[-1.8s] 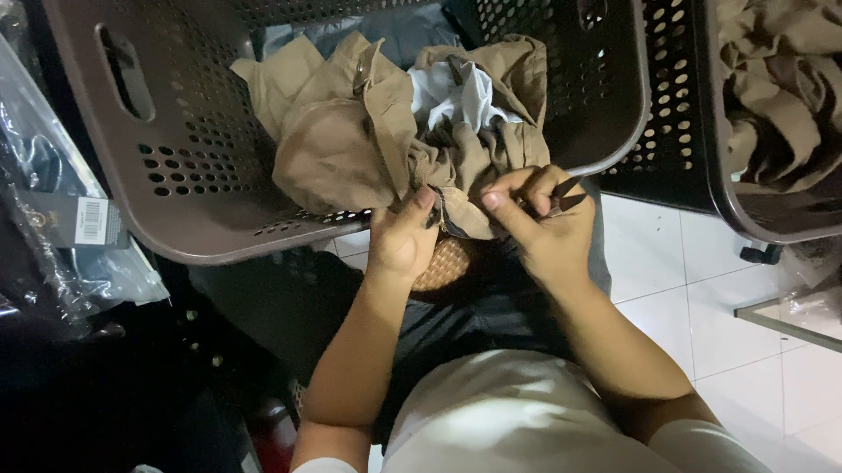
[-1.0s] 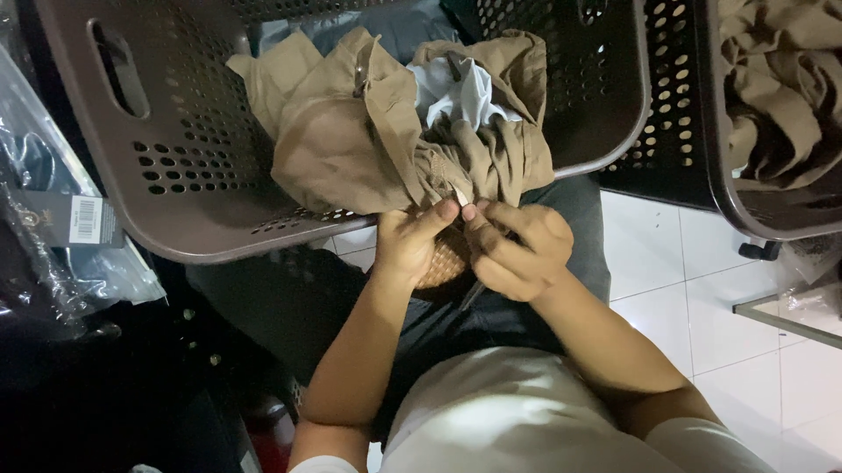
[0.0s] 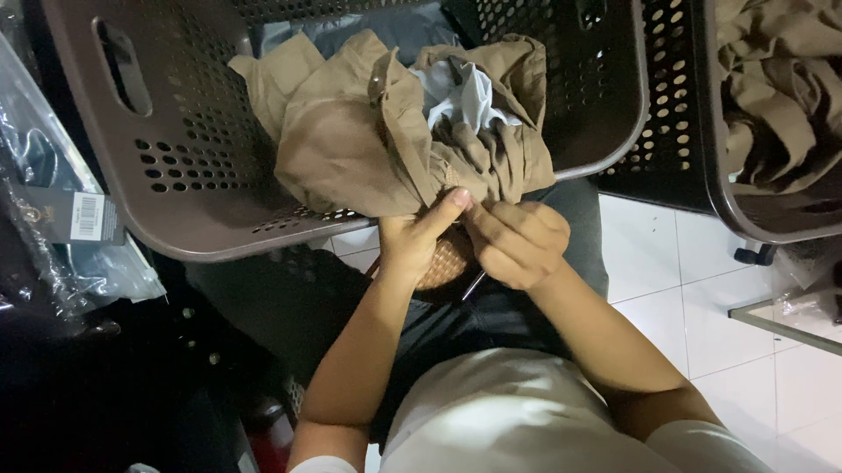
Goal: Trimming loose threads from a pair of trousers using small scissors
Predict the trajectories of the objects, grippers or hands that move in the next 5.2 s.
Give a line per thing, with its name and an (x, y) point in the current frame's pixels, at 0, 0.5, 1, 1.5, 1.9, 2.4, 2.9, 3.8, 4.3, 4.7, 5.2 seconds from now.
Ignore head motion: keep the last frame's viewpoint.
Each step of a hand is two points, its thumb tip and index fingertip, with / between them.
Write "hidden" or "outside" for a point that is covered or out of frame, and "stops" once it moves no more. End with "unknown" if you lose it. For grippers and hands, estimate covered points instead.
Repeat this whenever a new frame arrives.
small black thread snips: (476, 281) (543, 198) (498, 211) (503, 206) (501, 208) (532, 190) (585, 157) (484, 196) (488, 202) (474, 215) (488, 201)
left hand: (465, 202)/(446, 167) (453, 199)/(448, 178) (455, 205)/(449, 185) (462, 205)/(455, 189) (458, 207)/(452, 194) (460, 210)/(456, 196) (460, 215)/(453, 189) (435, 197)/(438, 177) (420, 205)/(420, 205) (436, 217)/(442, 216) (443, 204)/(449, 192)
right hand: (466, 204)/(483, 251) (527, 198)/(532, 156) (490, 216)/(489, 198) (490, 212)/(492, 196) (488, 215)/(487, 199) (519, 196)/(519, 180) (579, 143)/(540, 186) (459, 189)/(451, 182) (459, 200)/(450, 195) (468, 207)/(440, 204) (471, 191)/(458, 194)

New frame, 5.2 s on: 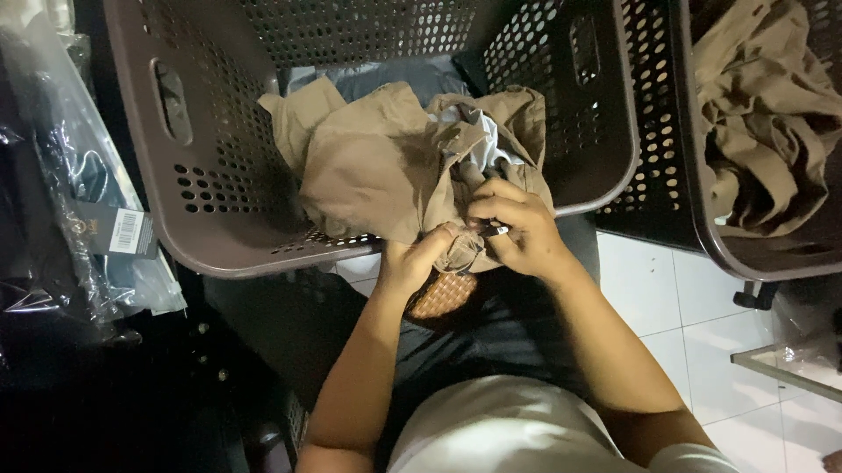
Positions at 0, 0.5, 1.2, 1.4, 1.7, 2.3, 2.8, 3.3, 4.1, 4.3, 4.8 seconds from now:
small black thread snips: (492, 229) (487, 245) (525, 207) (512, 220) (506, 214) (501, 219) (502, 213) (504, 212) (510, 214) (507, 217) (504, 220)
left hand: (451, 231)/(457, 220) (446, 235)/(447, 235) (460, 236)/(462, 213) (463, 236)/(456, 207) (454, 220)/(450, 196) (463, 226)/(462, 205) (452, 223)/(453, 202) (457, 229)/(462, 210) stops
right hand: (477, 219)/(465, 222) (487, 237)/(469, 230) (513, 196)/(504, 203) (472, 218)/(491, 212) (477, 216)/(481, 216) (474, 214)/(478, 222) (479, 213)/(481, 220) (474, 217)/(479, 219) stops

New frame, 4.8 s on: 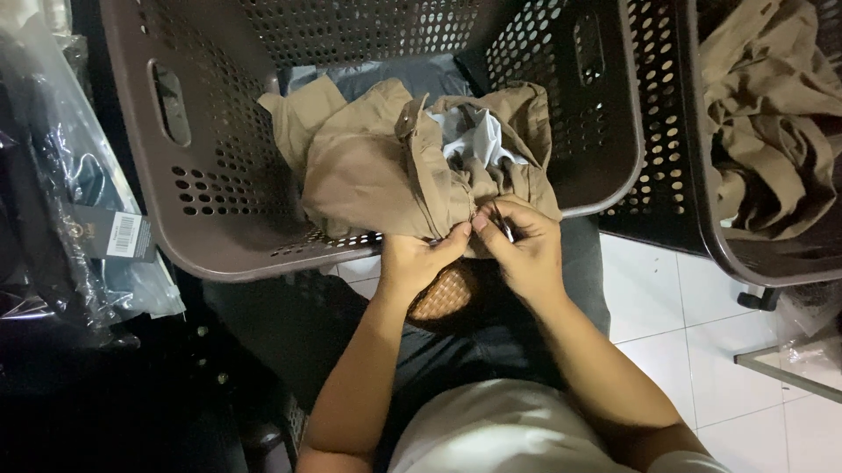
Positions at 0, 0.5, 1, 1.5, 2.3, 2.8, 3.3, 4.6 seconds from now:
small black thread snips: (503, 223) (500, 215) (504, 216) (525, 210) (520, 222) (479, 255) (488, 254) (494, 223)
left hand: (466, 232)/(465, 208) (459, 228)/(462, 209) (461, 223)/(458, 206) (447, 218)/(455, 198) (456, 223)/(453, 201) stops
right hand: (475, 223)/(478, 225) (481, 213)/(478, 224) (482, 217)/(481, 222) (502, 208)/(493, 208) (483, 222)/(493, 208) (484, 237)/(470, 219) (482, 227)/(473, 216) (482, 219)/(487, 214)

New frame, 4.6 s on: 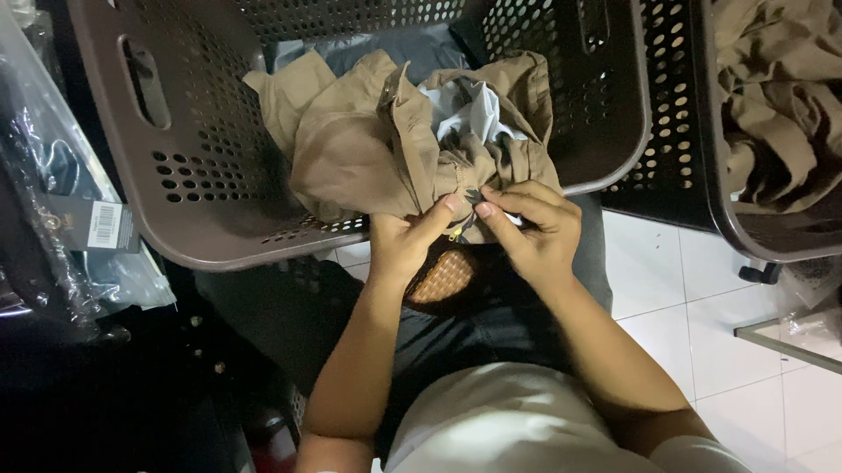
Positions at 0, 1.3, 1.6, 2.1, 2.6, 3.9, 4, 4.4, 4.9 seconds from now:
small black thread snips: (492, 206) (496, 207) (502, 208) (496, 207) (498, 209) (494, 211) (494, 210) (517, 202) (523, 178)
right hand: (480, 202)/(485, 197) (480, 204)/(490, 199) (484, 204)/(494, 197) (482, 203)/(492, 196) (481, 208)/(495, 195) (480, 210)/(493, 198) (483, 209)/(494, 199) (502, 199)/(508, 186) (492, 169)/(492, 190)

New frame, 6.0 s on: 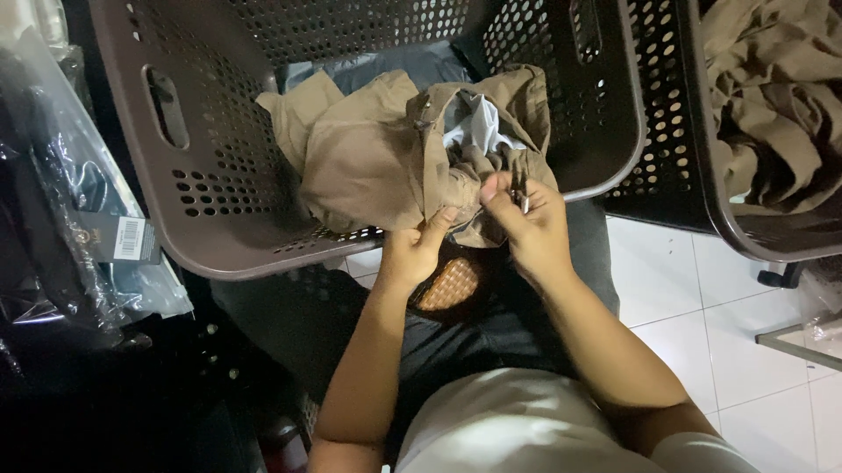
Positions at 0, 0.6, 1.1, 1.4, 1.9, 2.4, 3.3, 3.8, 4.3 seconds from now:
small black thread snips: (520, 189) (515, 164) (531, 171) (498, 204) (556, 257) (560, 196) (463, 128) (550, 100) (539, 104)
left hand: (451, 222)/(448, 207) (434, 220)/(434, 191) (394, 228)/(395, 191) (391, 222)/(394, 227) (368, 200)/(368, 173) (356, 205)/(366, 169) (370, 201)/(374, 167) (363, 189)/(358, 155) (403, 199)/(388, 163)
right hand: (485, 189)/(488, 196) (502, 171)/(499, 198) (481, 178)/(526, 182) (450, 209)/(497, 215) (517, 230)/(548, 272) (524, 174)/(552, 221) (418, 154)/(468, 152) (523, 74)/(542, 111) (514, 76)/(532, 112)

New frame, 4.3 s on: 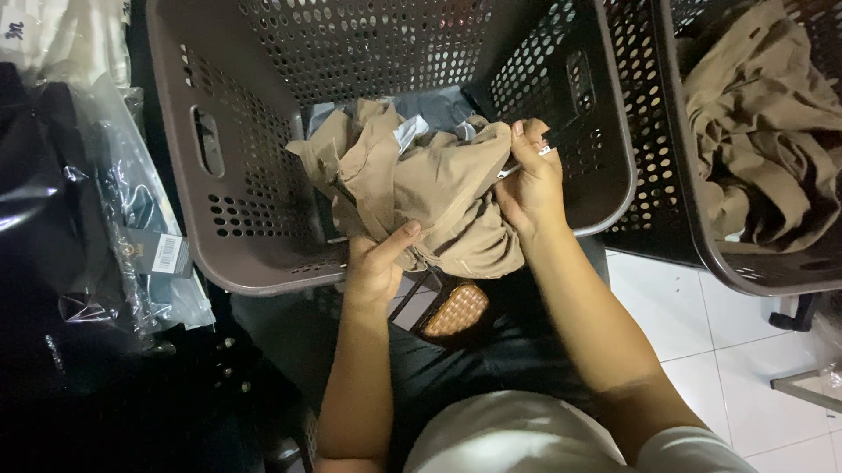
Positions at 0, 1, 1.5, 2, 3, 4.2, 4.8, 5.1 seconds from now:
small black thread snips: (539, 147) (549, 144) (517, 160) (505, 222) (551, 246) (486, 252) stops
left hand: (416, 228)/(403, 196) (406, 243)/(399, 204) (434, 237)/(443, 213) (438, 246)/(448, 225) (484, 225)/(483, 223) (446, 222)/(449, 233) stops
right hand: (517, 123)/(533, 154) (520, 123)/(531, 155) (472, 165)/(511, 186) (443, 232)/(500, 235) (488, 262)/(542, 256) (473, 252)/(483, 226) (477, 248)/(483, 230) (478, 246)/(483, 230)

